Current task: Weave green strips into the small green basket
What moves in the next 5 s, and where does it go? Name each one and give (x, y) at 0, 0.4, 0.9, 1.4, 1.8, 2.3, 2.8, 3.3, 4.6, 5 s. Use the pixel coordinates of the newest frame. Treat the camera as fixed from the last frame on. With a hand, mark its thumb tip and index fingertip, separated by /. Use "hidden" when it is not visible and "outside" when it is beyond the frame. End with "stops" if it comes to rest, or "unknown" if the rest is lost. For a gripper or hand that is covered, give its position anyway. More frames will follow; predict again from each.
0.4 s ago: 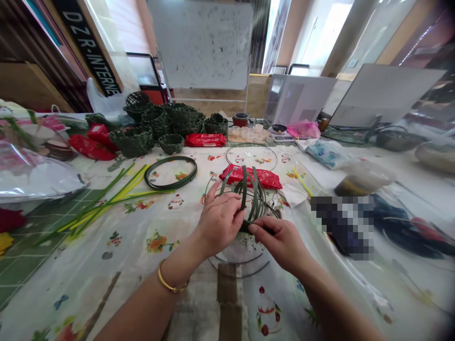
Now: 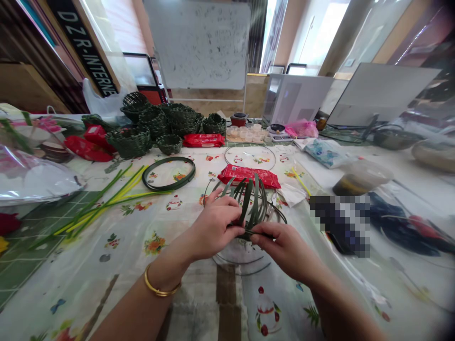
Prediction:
unfinished green woven basket: (246, 216) (238, 201) (242, 200) (246, 210) (249, 221) (247, 211) (240, 221) (239, 230) (239, 232) (243, 233)
long thin green weaving strip: (256, 237) (254, 233) (275, 245) (296, 225) (301, 202) (318, 200) (293, 211) (260, 225) (249, 221) (254, 225)
left hand: (242, 225)/(239, 228) (241, 217)/(239, 225) (241, 220)/(243, 228) (258, 242)/(250, 253) (265, 255)/(255, 263) (254, 232)/(250, 242) (239, 219)/(240, 223) (241, 219)/(241, 224) (239, 206)/(235, 215) (243, 217)/(238, 220)
right hand: (253, 236)/(253, 243) (261, 235)/(257, 241) (271, 212)/(269, 213) (297, 216)/(297, 220) (290, 222)/(294, 226) (308, 201)/(313, 209) (297, 202)/(304, 209) (255, 233)/(250, 219) (246, 225)/(244, 223) (252, 226)/(257, 227)

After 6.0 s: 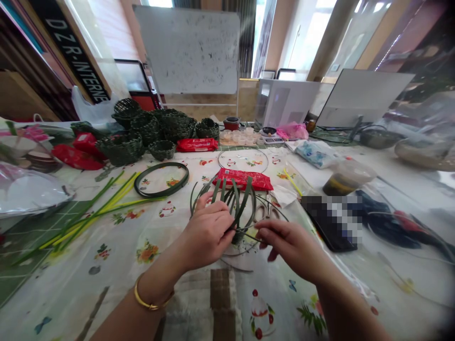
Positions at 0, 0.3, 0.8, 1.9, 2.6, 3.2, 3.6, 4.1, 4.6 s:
unfinished green woven basket: (232, 216) (240, 220) (239, 219) (238, 233) (236, 243) (234, 241) (235, 242) (235, 223) (226, 216)
long thin green weaving strip: (255, 239) (271, 228) (263, 234) (251, 234) (252, 238) (248, 226) (247, 227) (256, 219) (245, 239)
left hand: (234, 228)/(230, 234) (237, 236)/(232, 244) (234, 232)/(232, 241) (233, 229)/(224, 237) (232, 221)/(232, 219) (239, 252)/(238, 223) (242, 247)/(235, 227) (224, 229)/(230, 206) (219, 227)/(211, 201)
right hand: (261, 233)/(254, 235) (270, 226)/(266, 229) (263, 228)/(264, 234) (257, 237)/(248, 227) (247, 242)/(239, 249) (244, 228)/(239, 232) (243, 228)/(239, 235) (253, 221)/(247, 220) (242, 233)/(243, 243)

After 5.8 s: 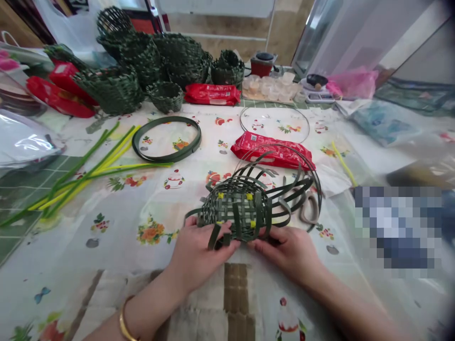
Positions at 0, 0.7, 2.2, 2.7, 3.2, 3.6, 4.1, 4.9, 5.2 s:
unfinished green woven basket: (236, 210) (237, 212) (236, 225) (235, 224) (237, 214) (253, 206) (273, 200) (284, 220) (273, 211)
long thin green weaving strip: (313, 175) (310, 171) (302, 173) (302, 171) (308, 174) (272, 245) (286, 238) (296, 237) (292, 234)
left hand: (236, 241)/(237, 230) (223, 243)/(234, 238) (209, 229)/(206, 239) (212, 225)/(214, 229) (211, 226)/(201, 237) (239, 274)/(255, 267) (265, 232)/(269, 209) (281, 233)/(291, 230) (270, 230)/(273, 235)
right hand: (253, 240)/(256, 240) (261, 243)/(252, 236) (260, 263)/(249, 260) (258, 263)/(247, 254) (260, 252)/(248, 239) (270, 243)/(259, 245) (277, 239)/(262, 232) (301, 243)/(294, 232) (299, 242)/(292, 238)

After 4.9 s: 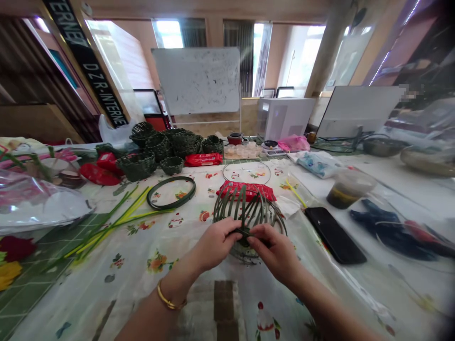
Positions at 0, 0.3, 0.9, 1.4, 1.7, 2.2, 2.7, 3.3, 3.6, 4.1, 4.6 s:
unfinished green woven basket: (242, 227) (235, 223) (238, 218) (229, 207) (222, 204) (226, 204) (227, 204) (228, 203) (221, 199) (227, 211) (234, 220)
long thin green weaving strip: (250, 237) (247, 235) (254, 246) (258, 235) (278, 221) (255, 240) (276, 223) (288, 222) (282, 216) (278, 214) (258, 233)
left hand: (240, 234)/(247, 233) (234, 234)/(235, 236) (240, 244)/(238, 235) (238, 234)/(234, 239) (234, 231)/(230, 235) (235, 233)/(232, 235) (235, 232)/(236, 234) (234, 230)/(233, 233) (227, 223)/(225, 225) (232, 223)/(226, 227) (238, 228)/(233, 232)
right hand: (252, 239)/(250, 235) (250, 238)/(248, 239) (256, 253)/(254, 250) (264, 238)/(259, 234) (276, 225)/(274, 222) (265, 226)/(257, 230) (270, 223)/(270, 226) (287, 225)/(288, 221) (291, 210)/(293, 213) (277, 216)/(284, 221) (258, 238)/(252, 231)

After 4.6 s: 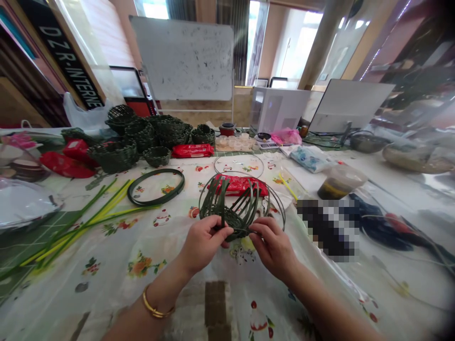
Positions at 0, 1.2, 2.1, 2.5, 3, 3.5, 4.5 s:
unfinished green woven basket: (227, 218) (229, 219) (232, 216) (233, 223) (236, 220) (235, 218) (220, 206)
long thin green weaving strip: (253, 232) (246, 244) (242, 238) (242, 245) (249, 259) (264, 253) (244, 235)
left hand: (232, 227)/(226, 232) (227, 225)/(228, 226) (235, 233)/(233, 237) (231, 228)/(226, 236) (234, 243)/(230, 246) (236, 248)/(233, 242) (226, 228)/(227, 228)
right hand: (253, 237)/(246, 229) (236, 240)/(248, 259) (238, 238)/(244, 258) (240, 242)/(249, 264) (247, 252)/(242, 266) (249, 262)/(253, 268) (245, 237)/(239, 244)

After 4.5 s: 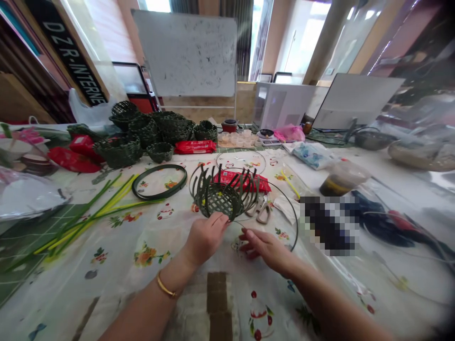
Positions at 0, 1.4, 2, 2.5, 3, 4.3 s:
unfinished green woven basket: (222, 200) (237, 206) (245, 216) (245, 218) (241, 212) (225, 204)
long thin green weaving strip: (245, 228) (286, 213) (293, 220) (300, 205) (295, 206) (260, 209)
left hand: (227, 221)/(228, 221) (231, 225)/(227, 229) (243, 243)/(240, 245) (242, 240)/(239, 241) (236, 235)/(233, 237) (226, 215)/(219, 225)
right hand: (246, 230)/(241, 237) (291, 201)/(292, 208) (295, 216)/(304, 211) (299, 202)/(309, 200) (296, 210)/(312, 209) (256, 225)/(255, 217)

